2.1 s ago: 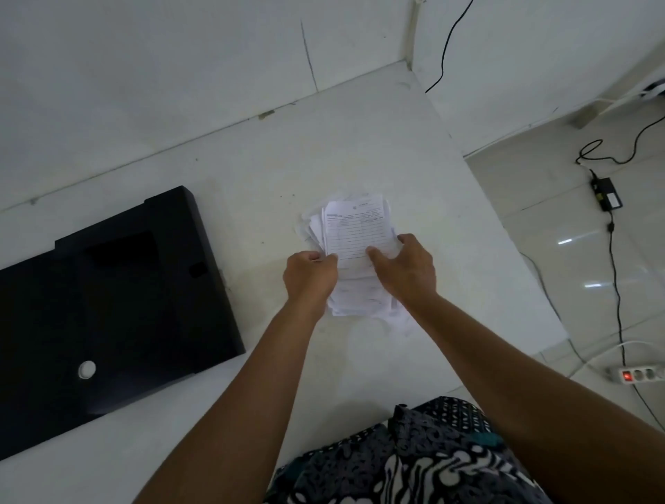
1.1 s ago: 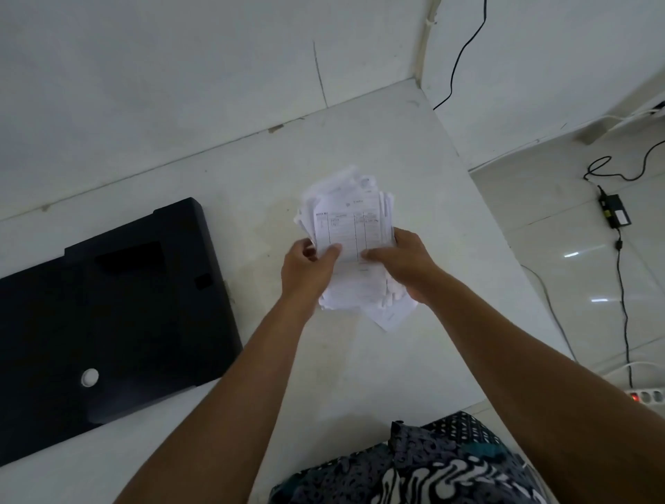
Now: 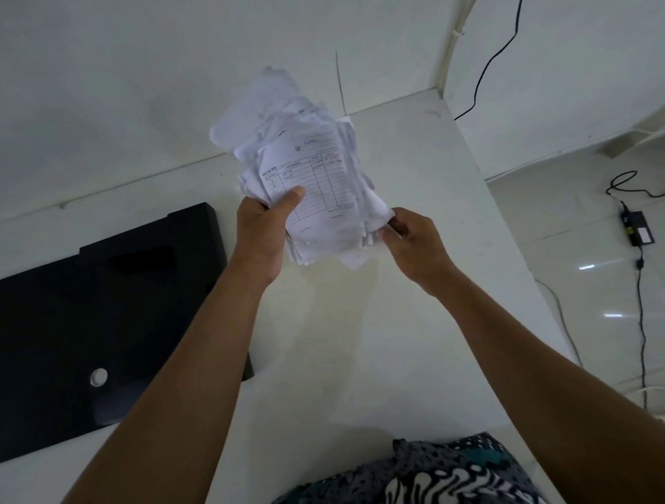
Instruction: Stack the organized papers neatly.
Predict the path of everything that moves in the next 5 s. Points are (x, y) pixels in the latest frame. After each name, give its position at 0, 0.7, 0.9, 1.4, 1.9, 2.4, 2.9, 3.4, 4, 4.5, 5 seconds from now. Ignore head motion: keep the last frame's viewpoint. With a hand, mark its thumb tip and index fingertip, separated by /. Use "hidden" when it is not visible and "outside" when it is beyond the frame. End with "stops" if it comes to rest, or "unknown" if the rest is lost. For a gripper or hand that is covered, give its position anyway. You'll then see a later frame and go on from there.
stack of white paper receipts: (310, 182) (321, 176) (337, 166) (342, 197) (331, 177) (342, 202) (343, 179) (339, 193) (339, 190) (347, 191) (347, 185)
left hand: (303, 193)/(299, 178) (324, 188)/(317, 176) (340, 188)/(329, 171) (328, 195)/(313, 184) (310, 201)/(307, 206) (323, 208)/(314, 201) (329, 191)/(314, 177) (329, 196)/(311, 189) (321, 196)/(309, 183) (316, 193)/(302, 172) (317, 189)/(304, 175)
right hand: (386, 235)/(382, 237) (400, 188)/(395, 171) (366, 203)/(381, 188) (354, 214)/(363, 192) (350, 202)/(365, 187) (351, 219)/(364, 201) (362, 194)/(376, 200) (356, 206)/(366, 203) (354, 203)/(365, 194) (370, 199)/(374, 196) (356, 201)/(373, 187)

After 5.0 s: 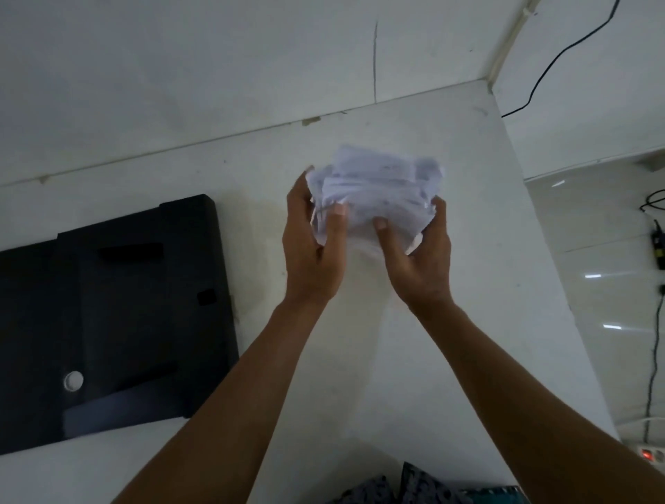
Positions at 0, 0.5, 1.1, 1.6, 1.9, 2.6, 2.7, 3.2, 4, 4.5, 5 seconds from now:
stack of white paper receipts: (374, 197) (373, 201) (369, 191) (367, 194) (363, 193) (367, 215) (361, 210) (361, 201) (359, 195) (342, 195) (349, 210)
left hand: (338, 201)/(324, 180) (350, 201)/(331, 173) (342, 167)/(336, 179) (326, 166)/(339, 181) (328, 165)/(339, 178) (356, 214)/(336, 189) (339, 202)/(333, 191) (334, 205)/(330, 192) (332, 233)/(337, 243) (325, 180)/(288, 115) (314, 221)/(311, 207)
right hand: (383, 217)/(405, 201) (385, 209)/(406, 191) (381, 162)/(396, 171) (401, 160)/(397, 177) (385, 164)/(389, 175) (385, 209)/(391, 200) (382, 215)/(391, 207) (377, 221)/(394, 204) (397, 232)/(392, 229) (400, 221)/(394, 221) (390, 231)/(386, 231)

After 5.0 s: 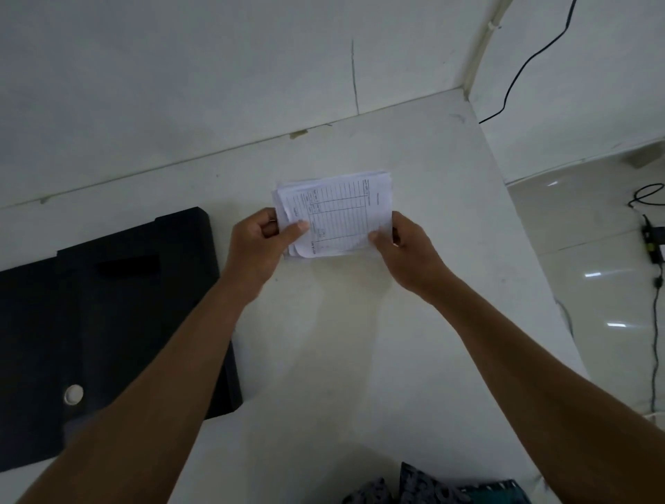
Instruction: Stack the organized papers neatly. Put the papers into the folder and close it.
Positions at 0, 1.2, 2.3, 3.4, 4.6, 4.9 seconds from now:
stack of white paper receipts: (336, 215) (346, 181) (350, 187) (346, 193) (86, 326) (105, 338)
left hand: (303, 227)/(299, 213) (318, 219)/(307, 212) (320, 222)/(329, 235) (314, 235)/(322, 248) (50, 358)/(78, 359) (72, 364)/(96, 367)
right hand: (377, 233)/(374, 234) (361, 234)/(359, 224) (380, 220)/(376, 219) (377, 231)/(379, 232) (167, 329)/(185, 304) (196, 329)/(220, 292)

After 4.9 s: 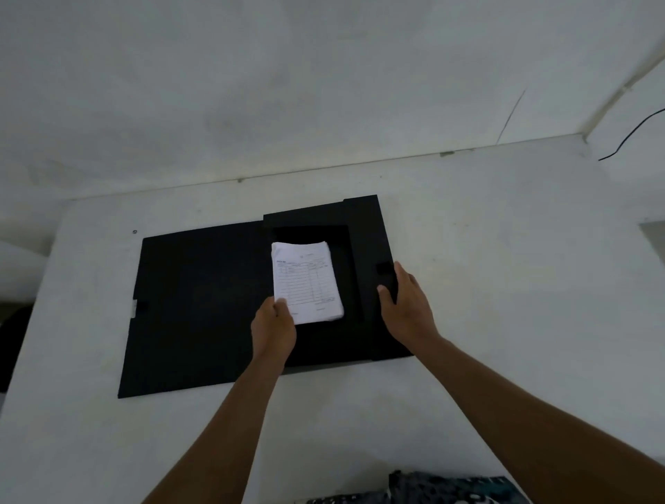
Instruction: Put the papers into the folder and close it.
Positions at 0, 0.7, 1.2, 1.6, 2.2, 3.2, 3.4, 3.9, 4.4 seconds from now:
stack of white paper receipts: (306, 282) (345, 271) (347, 271) (350, 276) (350, 276) (350, 276) (350, 276) (350, 276) hidden
black box folder: (260, 294) (260, 294) (260, 294) (260, 294) (260, 294) (288, 291) (292, 287) (332, 277) (354, 267)
left hand: (278, 299)/(289, 307) (340, 286)/(340, 298) (338, 289)/(346, 303) (326, 289)/(331, 296) (159, 361)/(135, 343) (143, 342)/(139, 350) (129, 314)/(137, 324) (272, 261)/(275, 235) (352, 275)/(341, 243)
right hand: (382, 284)/(397, 260) (387, 282)/(394, 259) (386, 282)/(391, 261) (382, 285)/(394, 255) (196, 379)/(204, 322) (213, 381)/(211, 336) (212, 350)/(217, 308) (328, 235)/(327, 213) (393, 255)/(414, 225)

